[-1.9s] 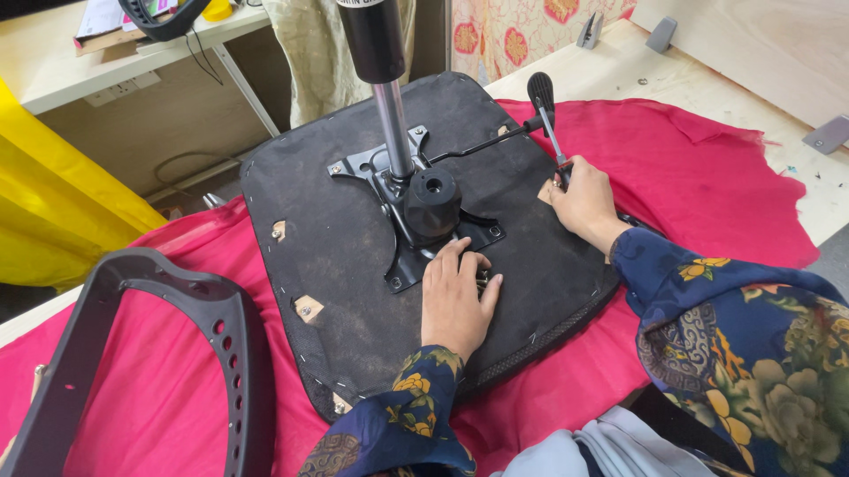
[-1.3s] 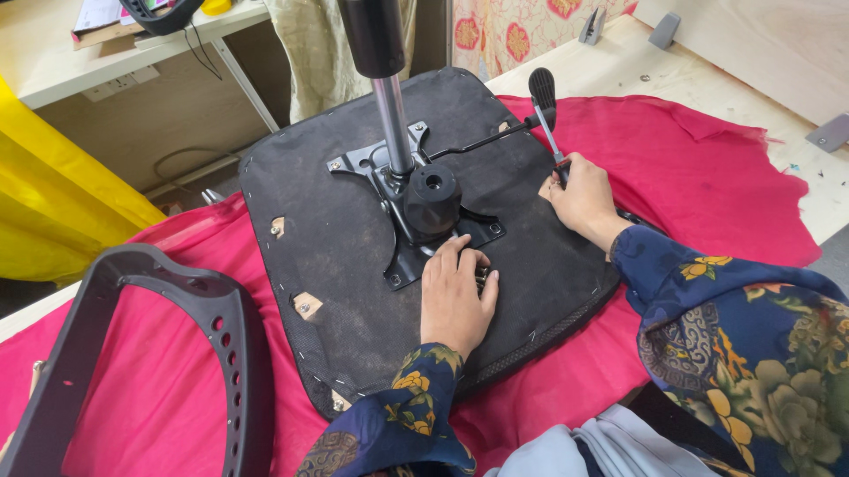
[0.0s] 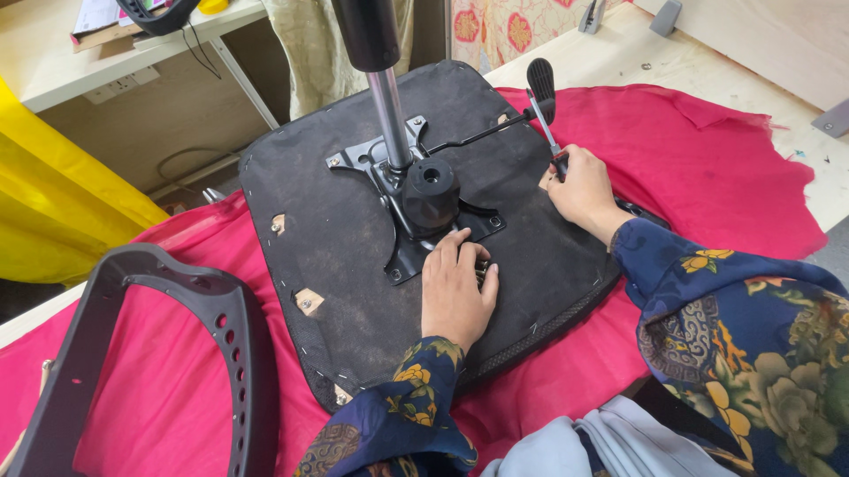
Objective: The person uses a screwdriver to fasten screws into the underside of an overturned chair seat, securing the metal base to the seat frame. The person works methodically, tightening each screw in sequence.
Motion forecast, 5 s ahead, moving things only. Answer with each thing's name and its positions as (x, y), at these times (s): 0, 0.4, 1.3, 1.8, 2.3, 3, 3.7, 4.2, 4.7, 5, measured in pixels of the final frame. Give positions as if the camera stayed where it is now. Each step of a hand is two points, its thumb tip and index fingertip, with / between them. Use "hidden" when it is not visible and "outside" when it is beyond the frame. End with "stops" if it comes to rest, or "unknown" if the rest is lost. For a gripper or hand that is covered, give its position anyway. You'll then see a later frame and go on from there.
screwdriver with red and black handle: (557, 152) (564, 150) (560, 152) (566, 149) (538, 197) (511, 232) (413, 335) (335, 367) (307, 388) (305, 394)
left hand: (493, 269)/(482, 255) (494, 269)/(483, 254) (494, 268)/(482, 256) (494, 266)/(482, 254) (495, 265)/(482, 253) (490, 286)/(440, 248) (388, 362)/(360, 340) (346, 390)/(341, 379) (351, 387)/(343, 374) (351, 387)/(343, 372)
right hand: (549, 171)/(560, 160) (553, 169)/(567, 160) (555, 172)/(563, 162) (556, 172)/(568, 162) (514, 227)/(529, 217) (489, 267)/(508, 257) (405, 373)/(419, 344) (339, 370)/(326, 328) (288, 403)/(281, 357) (289, 402)/(286, 357)

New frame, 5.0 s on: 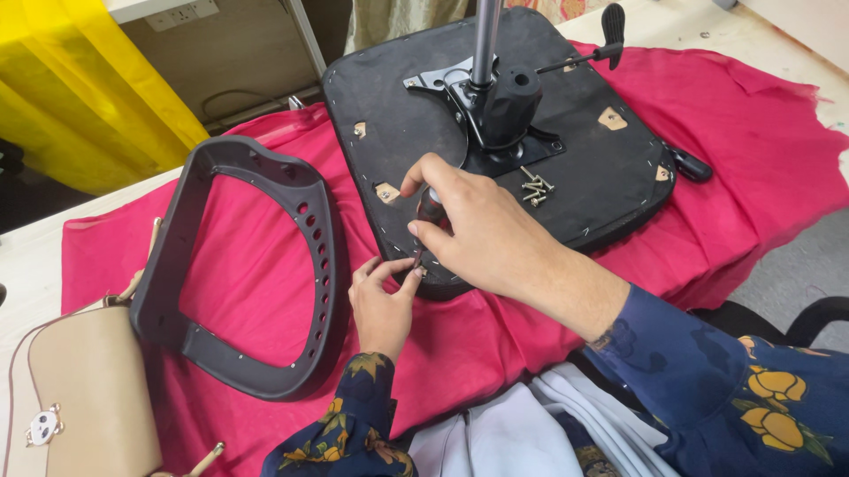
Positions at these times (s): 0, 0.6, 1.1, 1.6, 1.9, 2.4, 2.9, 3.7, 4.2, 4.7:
screwdriver with red and black handle: (427, 221) (421, 218) (422, 214) (425, 212) (425, 210) (421, 218) (422, 222) (412, 216) (419, 211) (412, 212)
left hand: (419, 273)/(410, 263) (423, 276)/(415, 264) (420, 271)/(408, 265) (420, 275)/(407, 267) (420, 271)/(405, 263) (430, 270)/(404, 260) (443, 267)/(399, 231) (439, 269)/(399, 227) (421, 270)/(413, 261) (420, 269)/(411, 262)
right hand: (414, 226)/(416, 190) (393, 226)/(405, 195) (406, 212)/(417, 173) (421, 194)/(420, 153) (422, 200)/(424, 166) (418, 202)/(411, 179) (417, 198)/(408, 176) (403, 209)/(399, 187) (414, 200)/(404, 181) (408, 207)/(398, 189)

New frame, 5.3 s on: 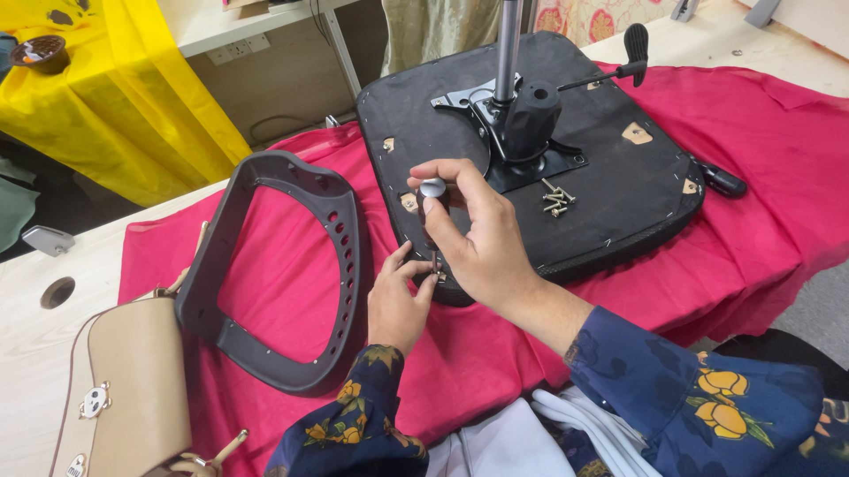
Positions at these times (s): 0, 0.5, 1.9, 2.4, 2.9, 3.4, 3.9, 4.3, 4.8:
screwdriver with red and black handle: (431, 212) (417, 213) (413, 222) stops
left hand: (433, 278)/(433, 267) (436, 274)/(423, 269) (467, 278)/(419, 229) (462, 279)/(421, 232) (467, 276)/(421, 238) stops
right hand: (428, 200)/(418, 175) (412, 208)/(404, 193) (396, 220)/(401, 195) (397, 223)/(396, 199) (409, 203)/(403, 181) (417, 198)/(400, 182) (412, 199)/(405, 179) (398, 203)/(396, 183) (394, 199)/(399, 181)

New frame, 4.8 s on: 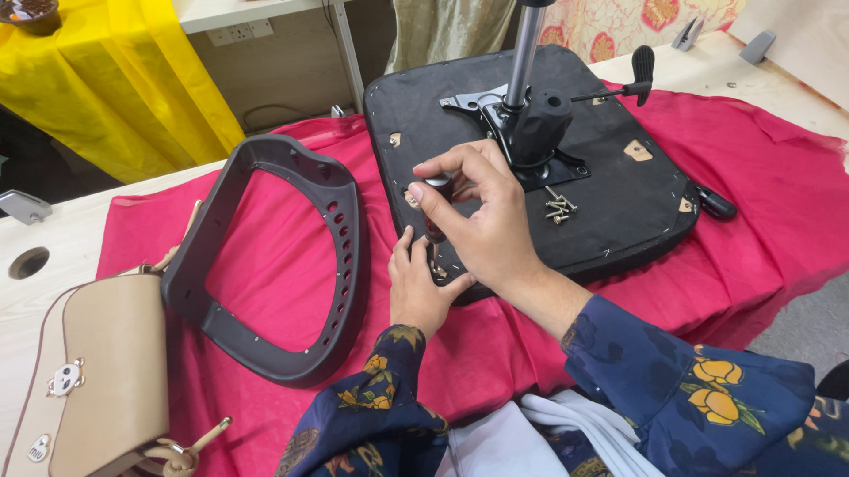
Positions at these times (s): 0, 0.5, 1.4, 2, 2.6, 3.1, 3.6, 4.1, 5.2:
left hand: (474, 278)/(427, 235) (454, 268)/(432, 260) (444, 274)/(430, 260) (444, 273)/(430, 259) (444, 274)/(430, 260) (444, 273)/(430, 259) (445, 273)/(430, 257) (455, 271)/(430, 238) (459, 271)/(428, 232)
right hand: (417, 189)/(424, 172) (426, 190)/(433, 168) (445, 184)/(434, 167) (442, 183)/(434, 159) (434, 191)/(435, 169) (434, 187)/(433, 167) (439, 183)/(435, 158) (449, 177)/(440, 163) (448, 172)/(441, 157)

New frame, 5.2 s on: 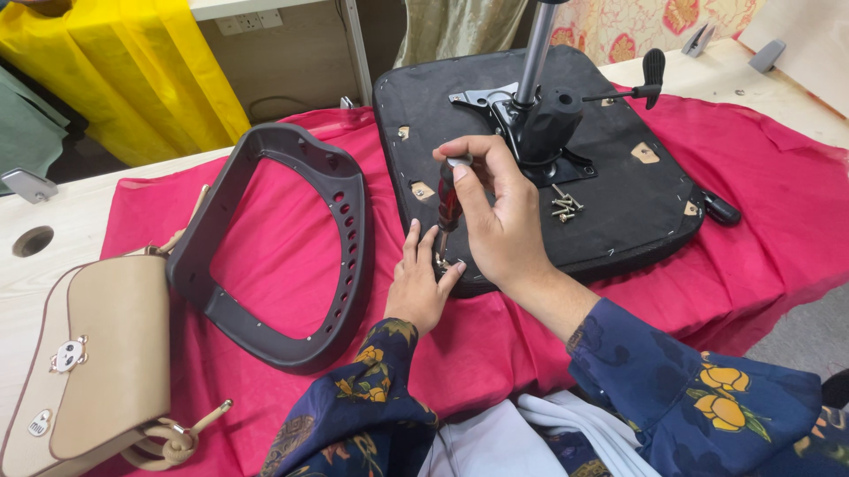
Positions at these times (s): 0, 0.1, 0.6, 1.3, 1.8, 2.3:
small metal screw: (440, 261) (440, 261) (438, 261) (435, 247) (431, 246) (427, 240)
right hand: (457, 166)/(450, 151) (447, 173)/(447, 154) (447, 170)/(436, 153) (448, 160)/(445, 143) (446, 167)/(442, 151) (437, 177)/(436, 159)

